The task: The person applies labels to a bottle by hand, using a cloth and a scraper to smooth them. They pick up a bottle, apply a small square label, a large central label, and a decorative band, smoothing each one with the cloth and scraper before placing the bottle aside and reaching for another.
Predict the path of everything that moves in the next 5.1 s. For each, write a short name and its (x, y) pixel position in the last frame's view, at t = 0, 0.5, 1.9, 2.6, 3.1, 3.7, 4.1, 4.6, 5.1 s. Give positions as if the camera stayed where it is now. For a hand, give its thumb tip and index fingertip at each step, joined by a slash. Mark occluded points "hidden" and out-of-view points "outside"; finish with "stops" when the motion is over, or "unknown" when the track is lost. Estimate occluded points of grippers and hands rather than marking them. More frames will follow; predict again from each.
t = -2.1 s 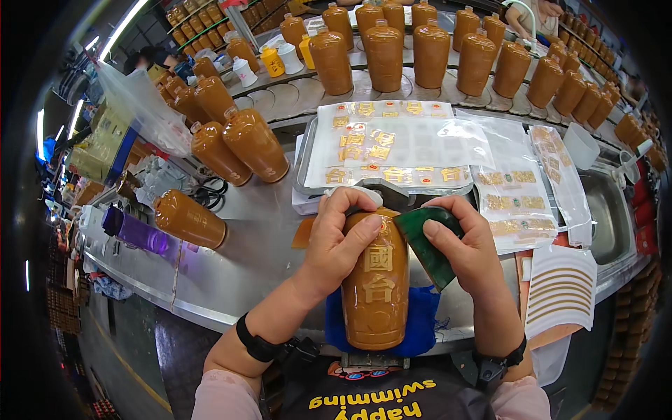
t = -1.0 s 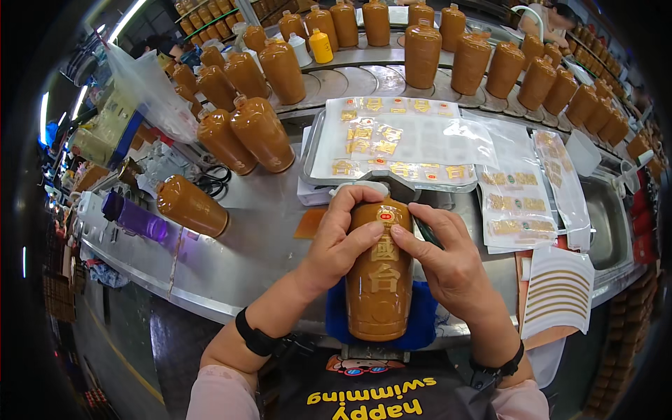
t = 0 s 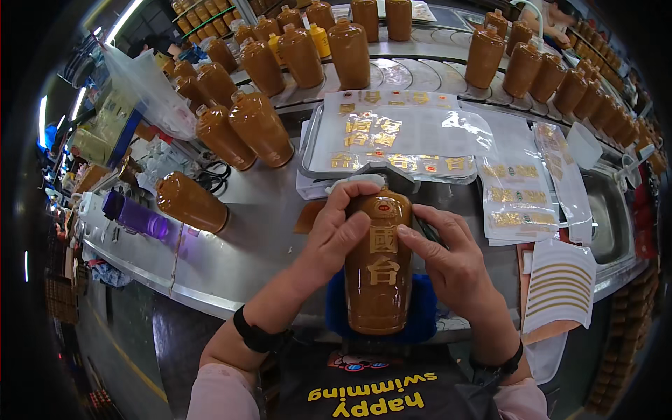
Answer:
green plastic scraper: (428, 230) (427, 241) (401, 193) (401, 187) (401, 179) (423, 266) (422, 267) (421, 269) (434, 242)
small white cloth: (362, 182) (356, 182) (372, 230) (369, 209) (355, 232) (349, 254) (348, 249) (373, 213) (378, 289)
left hand: (370, 221)/(372, 186) (373, 235)/(373, 189) (386, 291)/(390, 243) (377, 256)/(387, 216) (367, 277)/(375, 236) (352, 299)/(352, 242) (346, 278)/(348, 239) (374, 258)/(372, 207) (382, 340)/(398, 297)
right hand: (426, 255)/(401, 231) (422, 264)/(396, 241) (389, 182)/(384, 164) (383, 184)/(377, 167) (402, 185)/(406, 169) (425, 251)/(422, 247) (424, 249)/(420, 249) (426, 251)/(421, 249) (433, 242)/(438, 233)

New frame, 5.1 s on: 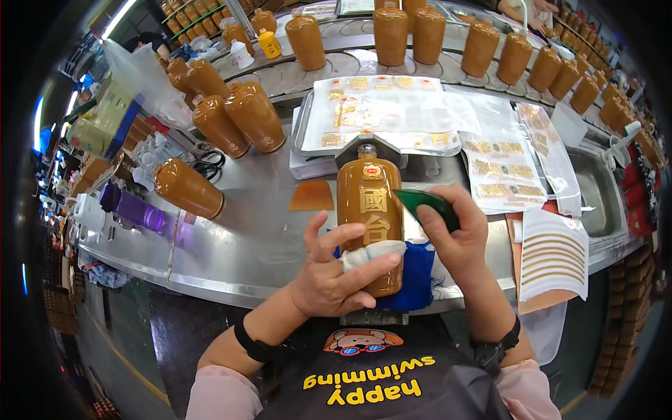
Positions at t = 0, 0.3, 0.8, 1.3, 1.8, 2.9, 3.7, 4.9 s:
green plastic scraper: (424, 207) (370, 218) (405, 223) (413, 231) hidden hidden hidden (423, 249)
small white cloth: (373, 255) (343, 279) (353, 225) (384, 232) (351, 183) (346, 177) hidden hidden
gold decorative band label with green emblem: hidden hidden hidden hidden hidden (479, 112) (382, 257) (379, 258)
left hand: (380, 305)/(393, 263) (357, 321)/(358, 284) (374, 281)/(371, 219) (382, 280)/(395, 230) (360, 236)/(364, 182) (340, 217)/(338, 172) (353, 255)/(347, 259) (355, 252)/(344, 259)
right hand: (423, 207)/(427, 199) (373, 223)/(371, 208) (409, 205)/(404, 202) (419, 213)/(408, 213) (532, 169)/(521, 156) (485, 104)/(494, 102) (436, 261)/(441, 264) (402, 257)/(414, 215)

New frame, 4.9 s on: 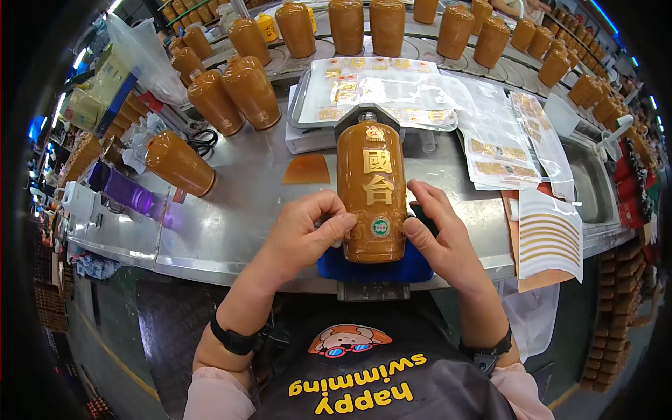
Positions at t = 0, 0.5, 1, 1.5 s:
left hand: (354, 219)/(342, 228) (353, 221)/(339, 230) (360, 240)/(332, 182) (362, 241)/(334, 182)
right hand: (403, 224)/(413, 185) (396, 223)/(406, 183) (395, 236)/(406, 181) (393, 238)/(407, 181)

